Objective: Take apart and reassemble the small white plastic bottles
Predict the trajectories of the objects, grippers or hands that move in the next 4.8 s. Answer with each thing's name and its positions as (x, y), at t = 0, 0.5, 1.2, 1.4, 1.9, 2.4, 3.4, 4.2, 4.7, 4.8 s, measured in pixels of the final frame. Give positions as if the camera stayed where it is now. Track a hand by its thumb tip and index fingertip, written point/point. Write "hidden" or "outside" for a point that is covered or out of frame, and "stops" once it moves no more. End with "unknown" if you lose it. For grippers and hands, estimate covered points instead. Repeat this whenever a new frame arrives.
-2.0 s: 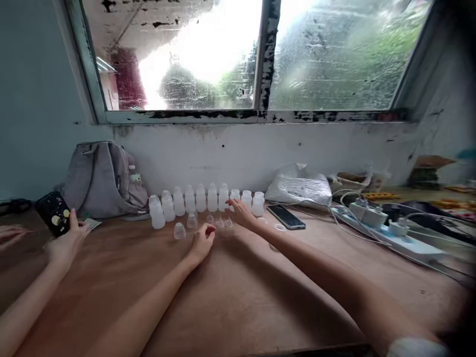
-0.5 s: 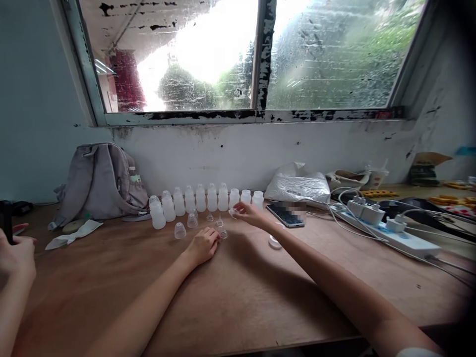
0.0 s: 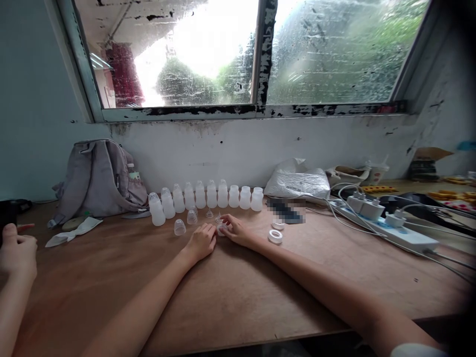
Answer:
left hand: (216, 236)/(217, 236) (222, 236)/(220, 223) (216, 227)/(214, 229) (218, 231)/(217, 230) (220, 235)/(220, 231) (220, 225)/(221, 227) (215, 234)/(215, 222) stops
right hand: (222, 230)/(220, 222) (224, 222)/(224, 226) (218, 229)/(218, 226) (220, 231)/(222, 229) (222, 230)/(225, 228) (224, 227)/(223, 223) (258, 207)/(266, 205) (275, 206)/(276, 202) (276, 215)/(279, 209) (279, 211)/(281, 205)

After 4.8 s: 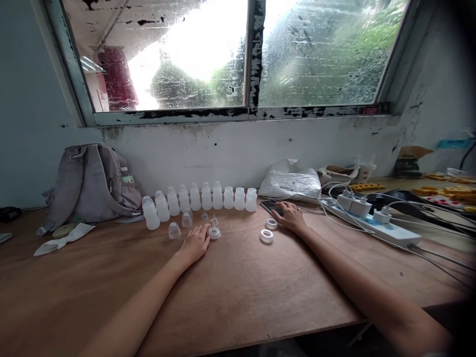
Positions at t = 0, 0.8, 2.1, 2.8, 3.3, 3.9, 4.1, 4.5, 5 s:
white plastic baby bottle: (228, 197) (227, 199) (220, 227) (223, 229) (224, 228) (224, 232) stops
white screw ring: (214, 234) (214, 234) (201, 220) (207, 225) (209, 225) (210, 228) stops
clear silicone nipple: (214, 227) (214, 227) (196, 220) (202, 224) (204, 224) (205, 225) stops
left hand: (209, 237)/(211, 226) (210, 237)/(211, 231) (198, 218)/(200, 221) (203, 220)/(203, 230) (205, 224)/(202, 217) (208, 223)/(207, 222) (209, 224)/(209, 217) (210, 224)/(214, 222) (212, 223)/(211, 219)
right hand: (272, 211)/(274, 205) (227, 196)/(228, 185) (221, 236)/(223, 222) (221, 236)/(224, 223) (222, 236)/(224, 222) (222, 233)/(223, 228) (227, 222)/(223, 233) (222, 235)/(222, 225) (226, 225)/(225, 227)

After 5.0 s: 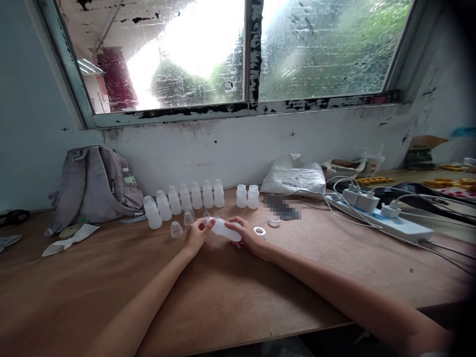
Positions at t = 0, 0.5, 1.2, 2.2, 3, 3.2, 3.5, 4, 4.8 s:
white plastic baby bottle: (228, 230) (229, 226) (226, 235) (227, 243) (225, 230) (223, 230) (224, 230) (225, 231) (230, 197)
white screw ring: (214, 224) (215, 216) (209, 230) (211, 237) (225, 212) (222, 212) (225, 212) (228, 214) (229, 185)
clear silicone nipple: (208, 221) (209, 212) (203, 227) (205, 234) (225, 204) (222, 204) (224, 204) (229, 208) (229, 190)
clear dome bottle cap: (176, 229) (176, 221) (201, 226) (204, 234) (225, 203) (222, 203) (224, 203) (229, 206) (229, 180)
left hand: (213, 221)/(212, 217) (181, 218)/(179, 213) (195, 218)/(203, 219) (198, 227)/(205, 229) (232, 236)/(230, 224) (230, 238)/(227, 222) (230, 236)/(228, 226) (226, 232)/(223, 221) (225, 242)/(227, 238)
right hand: (228, 223)/(226, 225) (231, 219)/(230, 222) (226, 226)/(225, 232) (232, 230)/(238, 242) (227, 230)/(225, 227) (226, 229)/(224, 228) (227, 226)/(225, 222) (229, 204)/(224, 202) (227, 184)/(228, 179)

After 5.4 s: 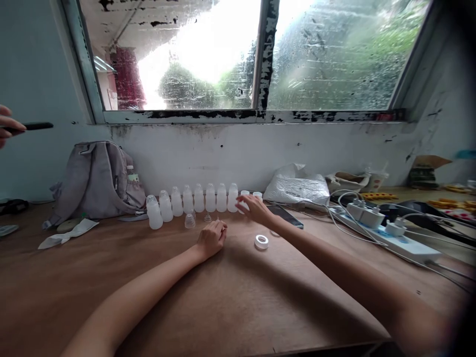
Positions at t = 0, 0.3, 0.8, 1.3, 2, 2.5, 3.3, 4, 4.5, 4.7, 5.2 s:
white plastic baby bottle: (245, 196) (245, 196) (245, 196) (245, 196) (245, 196) (245, 196) (245, 196) (247, 201) (246, 202) (247, 203) (232, 210)
white screw ring: (261, 241) (260, 239) (221, 214) (219, 217) (224, 218) (221, 216) (220, 215) (219, 215) (220, 215) (220, 215) (215, 212)
clear silicone nipple: (217, 221) (217, 220) (217, 218) hidden hidden (219, 217) (218, 216) (215, 215) (216, 214) (216, 214) (211, 211)
left hand: (225, 232)/(227, 230) (222, 222)/(218, 213) (219, 225)/(216, 215) (221, 224)/(216, 212) (224, 216)/(225, 220) (222, 211)/(222, 214) (215, 209)/(217, 210) (217, 209)/(218, 214) (217, 209)/(219, 215) (217, 208)/(219, 215) (212, 207)/(213, 211)
right hand: (237, 206)/(236, 202) (255, 243)/(250, 232) (218, 216)/(220, 206) (218, 221)/(217, 217) (224, 210)/(223, 216) (224, 209)/(224, 215) (222, 214)/(220, 211) (237, 210)/(240, 198) (242, 203)/(244, 199) (240, 200)/(242, 199) (224, 207)/(232, 197)

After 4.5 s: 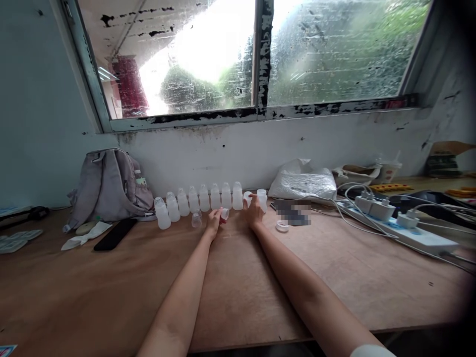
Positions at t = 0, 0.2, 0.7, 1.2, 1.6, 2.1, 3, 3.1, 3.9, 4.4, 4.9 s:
white plastic baby bottle: (248, 199) (249, 200) (234, 207) (226, 210) (222, 213) stops
white screw ring: (225, 213) (225, 213) (219, 210) (212, 206) (213, 207) stops
left hand: (222, 207)/(224, 214) (222, 206)/(224, 213) (217, 205)/(218, 209) (207, 203)/(211, 205) (208, 203)/(211, 206) (209, 203)/(210, 208) (213, 206)/(211, 205) stops
right hand: (246, 201)/(249, 196) (244, 197)/(246, 197) (228, 205)/(236, 195) (220, 214)/(225, 197) (220, 218)/(222, 206) (221, 218)/(219, 206) (223, 217)/(222, 205) (224, 217)/(222, 204) (225, 217)/(223, 205) (220, 218)/(220, 205) (217, 218)/(220, 207)

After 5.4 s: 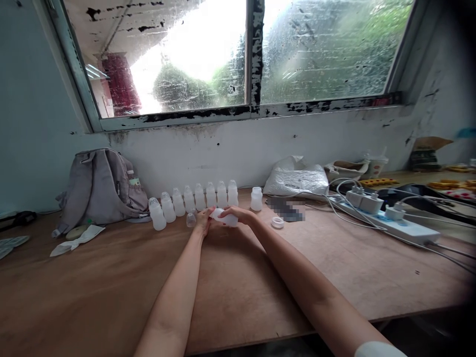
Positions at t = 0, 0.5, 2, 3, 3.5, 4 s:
white screw ring: (216, 213) (227, 202) (213, 220) (215, 222) (217, 224) hidden
clear silicone nipple: (212, 211) (224, 197) (207, 218) (209, 221) (210, 223) hidden
clear dome bottle cap: (191, 220) (191, 220) (195, 217) (206, 222) (209, 223) (205, 217)
left hand: (215, 207)/(214, 210) (215, 211)/(216, 211) (196, 220)/(194, 214) (212, 224)/(209, 218) (217, 227)/(213, 219) (212, 219)/(207, 212)
right hand: (221, 214)/(221, 217) (234, 203)/(226, 210) (220, 212)/(219, 221) stops

